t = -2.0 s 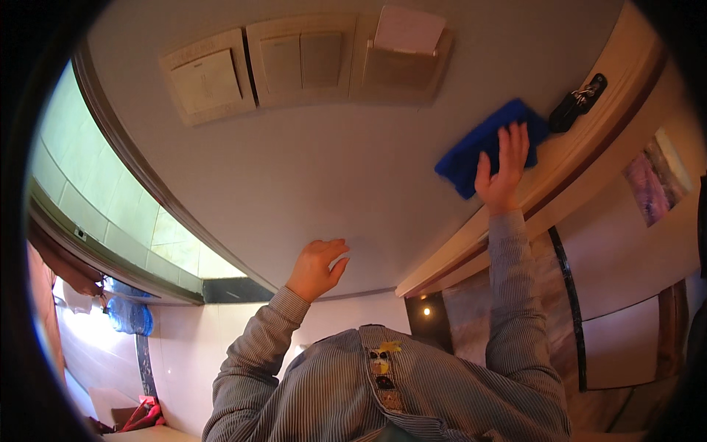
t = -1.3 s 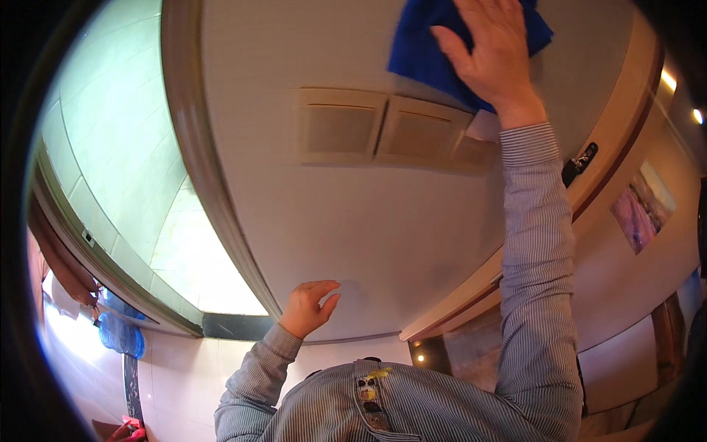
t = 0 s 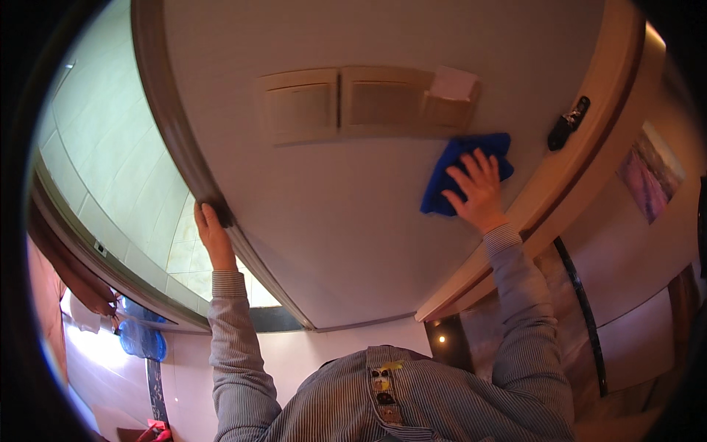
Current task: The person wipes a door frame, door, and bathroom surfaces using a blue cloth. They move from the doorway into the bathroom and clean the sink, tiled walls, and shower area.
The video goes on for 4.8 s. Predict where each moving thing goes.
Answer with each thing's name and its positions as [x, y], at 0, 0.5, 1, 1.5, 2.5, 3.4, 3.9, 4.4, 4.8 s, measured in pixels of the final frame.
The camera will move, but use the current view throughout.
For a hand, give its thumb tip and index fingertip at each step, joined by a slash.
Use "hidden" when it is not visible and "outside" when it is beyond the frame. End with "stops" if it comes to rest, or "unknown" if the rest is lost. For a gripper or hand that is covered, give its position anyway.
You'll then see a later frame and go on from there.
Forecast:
blue cloth: [464, 168] [486, 209] [384, 229] [286, 239] [512, 116] [274, 178] [413, 179] [489, 169] [305, 191]
left hand: [203, 204]/[199, 197] [197, 202]/[195, 197] [212, 202]/[207, 191] [211, 204]/[210, 192] [193, 207]/[189, 203] [206, 209]/[204, 199] [198, 209]/[201, 199] [206, 206]/[202, 201] [214, 210]/[214, 199]
right hand: [446, 189]/[448, 168] [479, 204]/[503, 190] [372, 230]/[410, 216] [277, 271]/[265, 259] [498, 135]/[506, 105] [272, 218]/[246, 203] [396, 210]/[388, 194] [470, 171]/[493, 149] [296, 226]/[274, 210]

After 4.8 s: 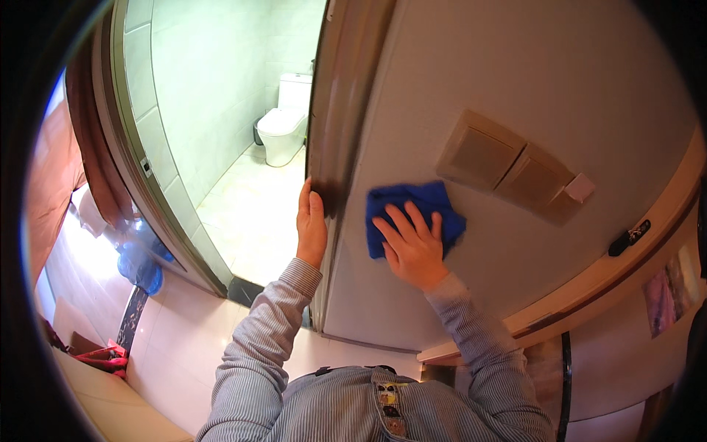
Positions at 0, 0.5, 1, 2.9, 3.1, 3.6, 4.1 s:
blue cloth: [413, 215] [439, 13] [403, 200] [405, 188] [494, 240] [594, 234] [490, 311]
left hand: [309, 192]/[307, 179] [316, 195]/[318, 179] [302, 189]/[308, 176] [299, 187]/[311, 173] [292, 184]/[298, 170] [279, 179]/[279, 169] [282, 179]/[275, 170]
right hand: [388, 242]/[379, 220] [379, 15]/outside [382, 232]/[371, 209] [389, 218]/[376, 199] [478, 256]/[473, 247] [582, 230]/[598, 220] [495, 305]/[505, 307]

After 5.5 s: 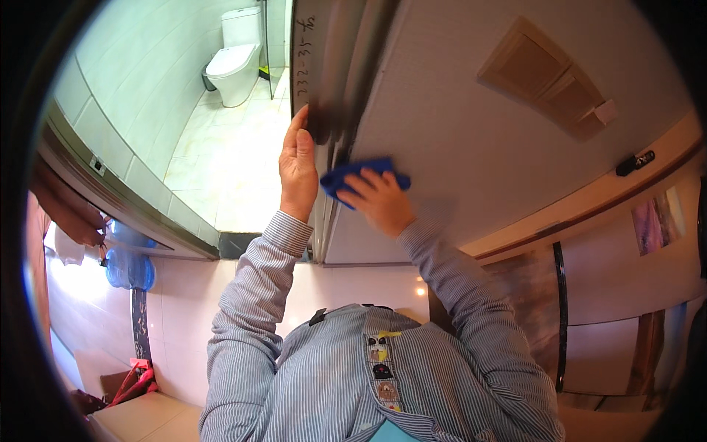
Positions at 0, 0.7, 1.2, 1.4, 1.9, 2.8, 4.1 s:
blue cloth: [362, 180] [415, 158] [516, 211] [491, 251] [449, 344] [417, 440] [410, 342]
left hand: [303, 128]/[305, 108] [289, 203]/[282, 192] [428, 236]/[426, 222] [463, 249]/[461, 229] [459, 334]/[459, 330] [431, 441]/[435, 434] [424, 336]/[429, 333]
right hand: [360, 203]/[346, 193] [418, 187]/[408, 180] [515, 214]/[524, 205] [494, 251]/[504, 237] [462, 369]/[475, 364] unknown

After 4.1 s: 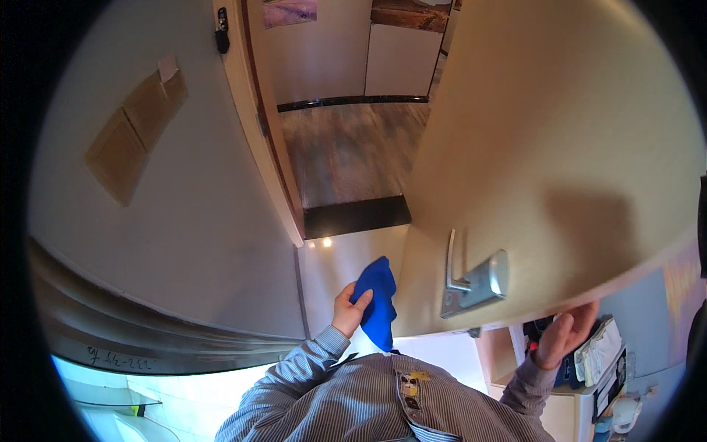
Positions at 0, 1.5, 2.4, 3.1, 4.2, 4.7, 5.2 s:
blue cloth: [377, 301] [327, 290] [309, 240] outside [399, 141] [501, 29] [483, 81]
light wooden door: [541, 166] [362, 88] [398, 71] stops
left hand: [370, 291]/[366, 283] [320, 293]/[312, 291] [298, 241]/[289, 235] [353, 187]/[344, 185] [346, 194]/[339, 190] [340, 192]/[334, 190] [334, 192]/[328, 193]
right hand: [561, 311]/[583, 286] [296, 200]/[300, 189] [319, 224]/[302, 195] [400, 11]/outside [407, 155]/[394, 151] [484, 44]/[492, 27] [485, 102]/[483, 90]

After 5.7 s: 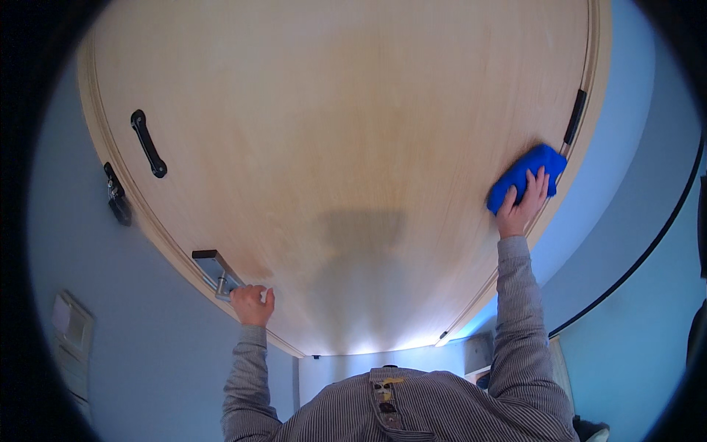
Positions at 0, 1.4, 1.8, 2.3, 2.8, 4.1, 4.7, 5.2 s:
blue cloth: [526, 177] [155, 162] [212, 230] [409, 178] [516, 218] [346, 284] [535, 168] [343, 54]
left hand: [270, 292]/[263, 292] [292, 300]/[290, 289] [291, 301]/[288, 291] [278, 291]/[274, 286] [269, 285]/[264, 285] [280, 292]/[278, 281] [274, 287]/[270, 284] [276, 289]/[272, 285]
right hand: [513, 180]/[528, 164] [160, 183]/[146, 170] [221, 246]/[207, 241] [406, 203]/[393, 185] [503, 227]/[519, 213] [353, 280]/[353, 272] [512, 166]/[543, 150] [322, 82]/[309, 40]

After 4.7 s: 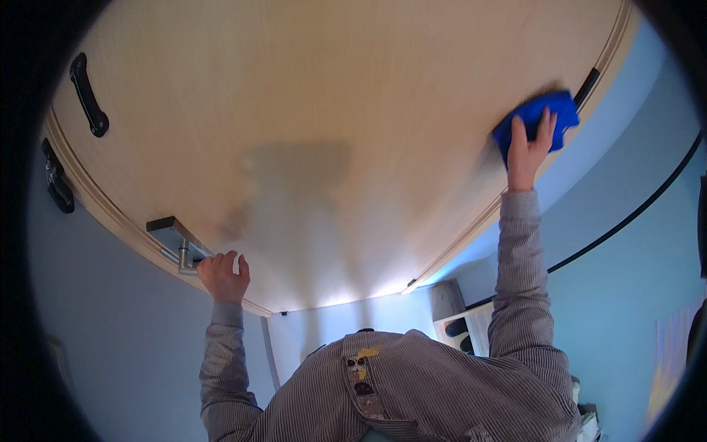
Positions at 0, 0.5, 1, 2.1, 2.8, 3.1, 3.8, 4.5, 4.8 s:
blue cloth: [537, 124] outside [247, 202] [47, 220] [133, 422] hidden [209, 423] [236, 420] [246, 430]
left hand: [240, 257]/[234, 255] [243, 259]/[237, 255] [256, 262]/[252, 253] [228, 373]/[207, 370] [251, 432]/[236, 432] outside outside outside outside
right hand: [515, 118]/[545, 108] outside [264, 221]/[248, 217] [54, 246]/[41, 221] [148, 427]/[148, 441] unknown

